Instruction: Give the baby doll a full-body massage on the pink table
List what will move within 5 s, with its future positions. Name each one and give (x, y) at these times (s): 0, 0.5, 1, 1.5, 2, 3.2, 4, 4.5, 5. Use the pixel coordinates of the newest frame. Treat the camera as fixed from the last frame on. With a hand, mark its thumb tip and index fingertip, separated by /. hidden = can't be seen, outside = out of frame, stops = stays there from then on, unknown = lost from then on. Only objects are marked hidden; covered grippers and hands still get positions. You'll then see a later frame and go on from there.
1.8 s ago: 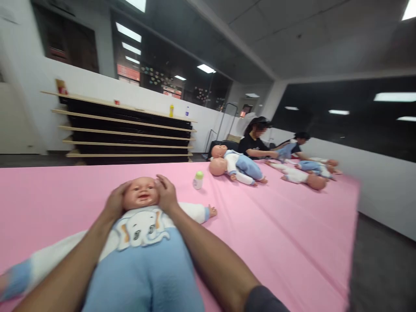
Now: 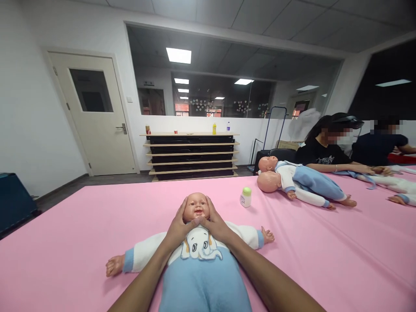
left hand: (197, 218)/(186, 198) (195, 216)/(187, 198) (196, 217)/(187, 198) (194, 213)/(188, 198) (196, 215)/(187, 198) (197, 215)/(187, 198) (196, 215)/(187, 198) (192, 210)/(187, 198) (198, 218)/(186, 198)
right hand: (199, 219)/(207, 196) (200, 216)/(208, 196) (203, 213)/(207, 196) (206, 209)/(207, 196) (201, 214)/(207, 196) unknown

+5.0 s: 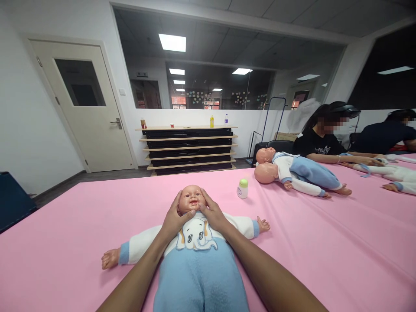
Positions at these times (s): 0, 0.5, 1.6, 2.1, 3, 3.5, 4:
right hand: (200, 204)/(202, 188) (197, 209)/(204, 187) (194, 215)/(202, 185) (201, 208)/(200, 186) (199, 209)/(201, 186) (199, 210)/(201, 186) (195, 213)/(202, 185)

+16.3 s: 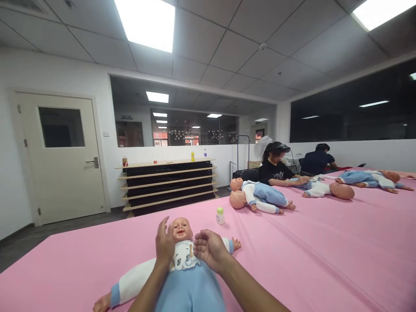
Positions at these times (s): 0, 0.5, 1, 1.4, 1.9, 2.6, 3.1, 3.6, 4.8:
baby doll in blue and white elephant outfit: (185, 270) (185, 270) (185, 270) (185, 277) (186, 275) (185, 276) (186, 283) (188, 273) (184, 279)

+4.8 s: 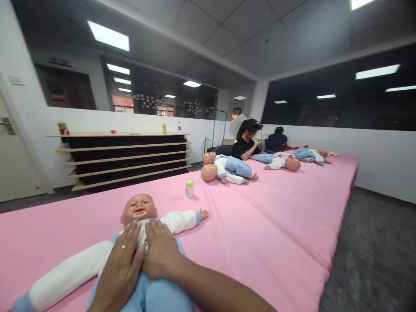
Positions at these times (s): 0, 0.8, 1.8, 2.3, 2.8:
left hand: (141, 247)/(140, 224) (144, 245)/(141, 224) (128, 247)/(125, 226) (142, 248)/(151, 230) (126, 242)/(128, 229)
right hand: (140, 250)/(146, 222) (139, 250)/(143, 224) (130, 259)/(123, 238) (154, 234)/(154, 220) (133, 260)/(121, 260)

